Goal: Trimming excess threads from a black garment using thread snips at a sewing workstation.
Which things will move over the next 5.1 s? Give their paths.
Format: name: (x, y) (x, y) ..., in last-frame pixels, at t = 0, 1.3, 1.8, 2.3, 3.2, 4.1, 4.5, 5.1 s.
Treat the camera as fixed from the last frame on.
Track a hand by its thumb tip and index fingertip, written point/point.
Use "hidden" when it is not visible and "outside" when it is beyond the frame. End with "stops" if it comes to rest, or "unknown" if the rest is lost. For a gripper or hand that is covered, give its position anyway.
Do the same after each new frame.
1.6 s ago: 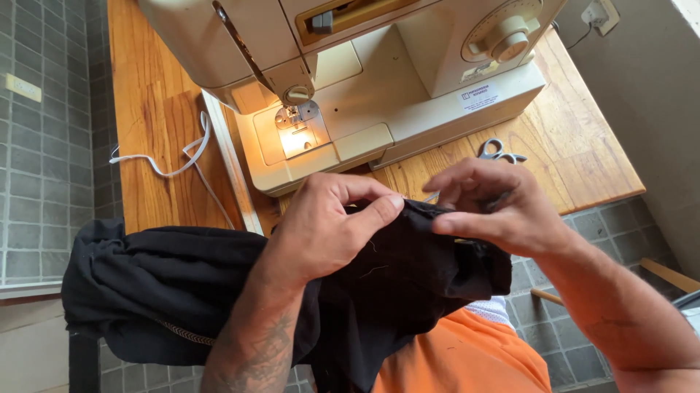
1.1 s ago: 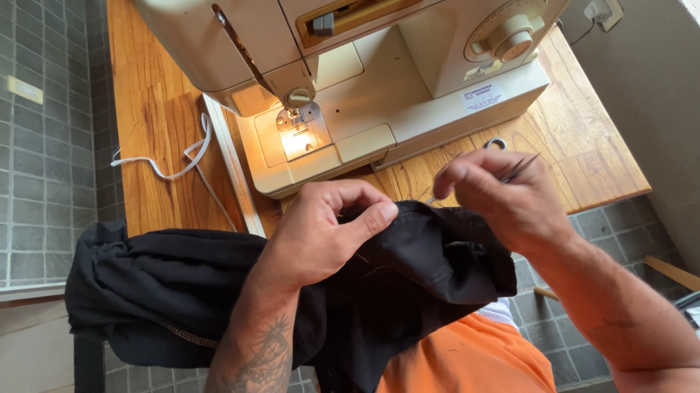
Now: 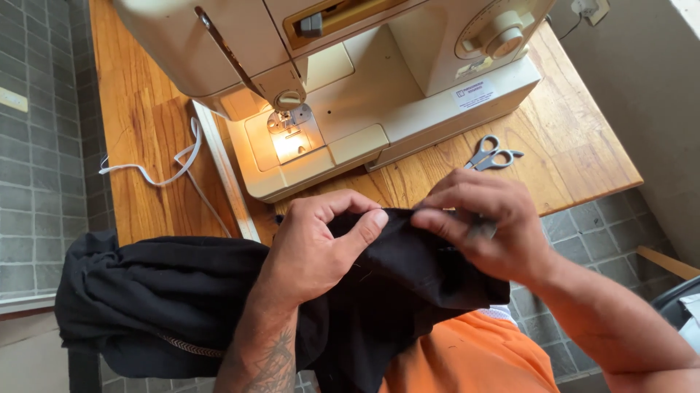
black garment: (345, 306) (336, 316) (343, 312) (346, 306) (349, 305) (355, 308) (355, 303) (360, 309)
black-handled thread snips: (481, 225) (471, 212) (517, 173) (479, 201) (522, 192) (500, 205) (474, 212) (460, 227)
left hand: (382, 214)/(384, 224) (396, 225)/(387, 234) (408, 235)/(399, 228) (403, 226)/(396, 222) (400, 214)/(392, 216) (425, 229)/(407, 219) (414, 214)/(385, 214) (423, 223)/(387, 212)
right hand: (420, 214)/(426, 210) (411, 224)/(417, 224) (453, 166)/(452, 179) (431, 196)/(430, 213) (469, 178)/(464, 196) (446, 218)/(428, 185) (471, 219)/(449, 198) (448, 235)/(440, 214)

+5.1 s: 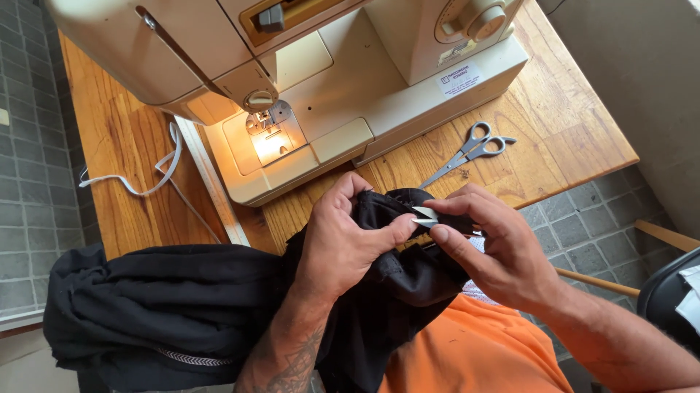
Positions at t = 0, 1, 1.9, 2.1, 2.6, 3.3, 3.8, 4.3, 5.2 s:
black garment: (352, 312) (356, 317) (357, 320) (359, 319) (363, 317) (363, 318) (349, 326) (338, 309) (337, 316)
black-handled thread snips: (448, 222) (443, 221) (440, 218) (443, 215) (441, 218) (438, 218) (468, 211) (458, 206) (464, 169)
left hand: (412, 219)/(374, 210) (416, 222)/(377, 217) (420, 228)/(377, 225) (422, 229)/(379, 225) (427, 230)/(382, 228) (428, 235)/(386, 227) (412, 244)/(388, 226) (385, 220)/(355, 227) (395, 229)/(356, 214)
right hand: (437, 231)/(428, 209) (435, 223)/(427, 217) (433, 222)/(431, 221) (437, 222)/(429, 214) (433, 223)/(426, 218) (431, 223)/(427, 219) (430, 213)/(430, 223) (416, 227)/(415, 217) (421, 180)/(424, 186)

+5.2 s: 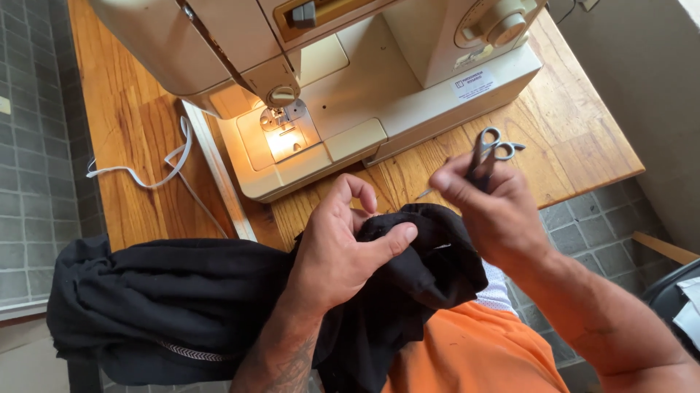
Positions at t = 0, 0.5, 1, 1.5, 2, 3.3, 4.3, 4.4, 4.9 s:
black garment: (350, 314) (349, 312) (348, 315) (350, 317) (349, 315) (316, 295) (322, 304) stops
black-handled thread snips: (479, 172) (458, 196) (438, 219) (436, 219) (441, 205) (494, 180) (459, 197) (465, 186) (461, 188)
left hand: (410, 230)/(372, 214) (405, 227)/(386, 208) (397, 225)/(381, 223) (402, 223)/(386, 221) (401, 223)/(384, 221) (340, 215)/(324, 231) (380, 239)/(322, 251) (380, 241)/(323, 251) (365, 232)/(333, 239)
right hand: (436, 182)/(439, 189) (464, 176)/(442, 172) (435, 231)/(420, 216) (431, 228)/(421, 220) (439, 217)/(424, 211) (466, 185)/(469, 196) (408, 202)/(408, 201) (418, 188)/(416, 191) (415, 197)/(416, 203)

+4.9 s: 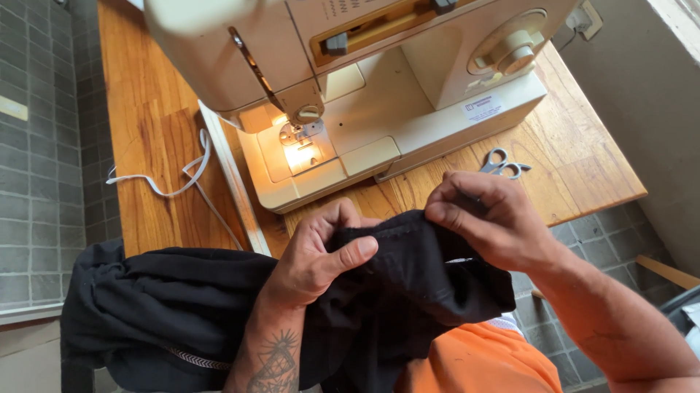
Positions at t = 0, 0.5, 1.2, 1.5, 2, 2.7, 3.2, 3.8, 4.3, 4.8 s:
black garment: (334, 308) (331, 321) (337, 321) (336, 319) (333, 321) (329, 317) (325, 312) (325, 309) (326, 312) (336, 323)
black-handled thread snips: (470, 204) (444, 215) (450, 179) (447, 189) (440, 192) (440, 190) (437, 185) (435, 197) (435, 194) (435, 188)
left hand: (378, 244)/(346, 249) (378, 243)/(348, 245) (391, 244)/(364, 242) (394, 243)/(375, 224) (400, 241)/(385, 180) (398, 234)/(379, 155) (375, 229)/(374, 225) (367, 228)/(371, 236) (370, 228)/(374, 236) (370, 244)/(366, 222)
right hand: (425, 211)/(427, 217) (396, 231)/(391, 215) (405, 183)/(419, 195) (405, 200)/(403, 199) (396, 203)/(406, 206) (400, 200)/(409, 206) (403, 194)/(419, 213) (393, 212)/(402, 216) (394, 207)/(401, 209) (397, 201)/(410, 214)

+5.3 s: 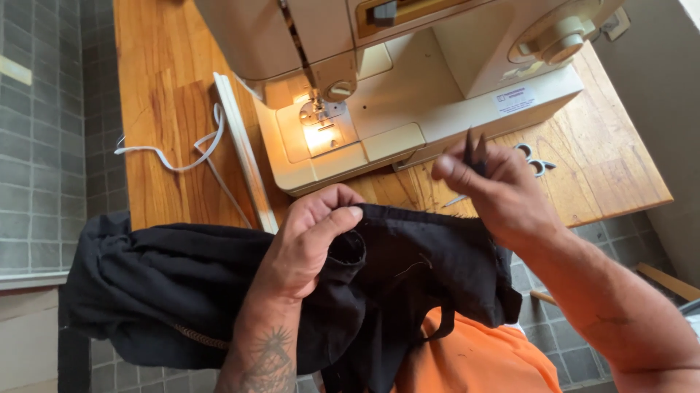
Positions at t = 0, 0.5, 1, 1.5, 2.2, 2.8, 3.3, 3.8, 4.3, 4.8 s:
black garment: (339, 300) (333, 298) (335, 300) (344, 300) (355, 300) (355, 306) stops
black-handled thread snips: (476, 156) (476, 135) (510, 132) (478, 178) (510, 201) (478, 223) (467, 228) (468, 226) (470, 229) (462, 225)
left hand: (359, 209)/(371, 209) (360, 217)/(364, 218) (358, 216)/(362, 217) (363, 214)/(368, 212) (407, 233)/(362, 207) (417, 235)/(357, 218) (418, 235)/(358, 222) (418, 236)/(359, 221) (421, 238)/(357, 228) (417, 236)/(355, 227)
right hand: (432, 167)/(443, 184) (429, 154)/(424, 155) (468, 139)/(470, 149) (431, 202)/(438, 208) (501, 216)/(466, 174) (470, 237)/(444, 208) (457, 238)/(430, 221) (458, 236)/(430, 223) (460, 238)/(429, 219) (452, 235)/(425, 222)

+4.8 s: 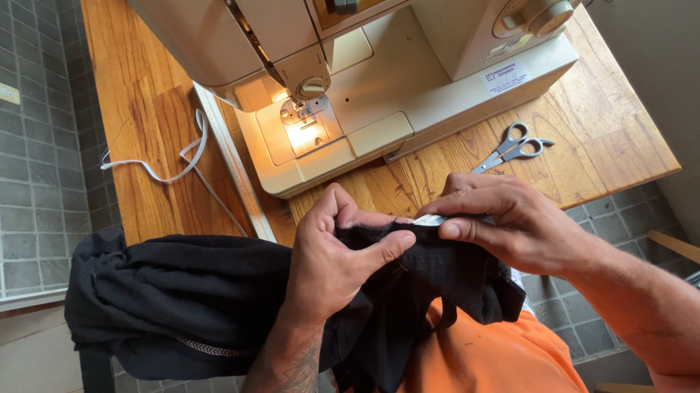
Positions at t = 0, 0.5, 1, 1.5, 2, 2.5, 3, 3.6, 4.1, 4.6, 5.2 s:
black garment: (350, 317) (343, 319) (341, 319) (344, 318) (347, 319) (352, 319) (357, 304) (329, 296) (375, 305) (331, 303) (337, 298)
black-handled thread snips: (455, 219) (445, 225) (436, 228) (437, 229) (432, 223) (436, 216) (478, 198) (495, 186) (508, 185) (502, 181) (494, 192)
left hand: (409, 234)/(344, 230) (404, 242)/(355, 210) (398, 240)/(354, 204) (403, 241)/(355, 203) (408, 241)/(363, 201) (413, 239)/(367, 201) (384, 218)/(373, 198) (349, 223)/(367, 224) (371, 253)/(348, 238) (321, 229)/(309, 238) (348, 218)/(316, 234)
right hand: (444, 231)/(417, 218) (431, 239)/(403, 221) (422, 242)/(397, 225) (425, 241)/(399, 227) (423, 240)/(401, 226) (432, 226)/(415, 223) (448, 214)/(450, 218) (461, 193)/(469, 215) (476, 185)/(488, 207) (485, 191)/(495, 209) (468, 201)/(470, 213)

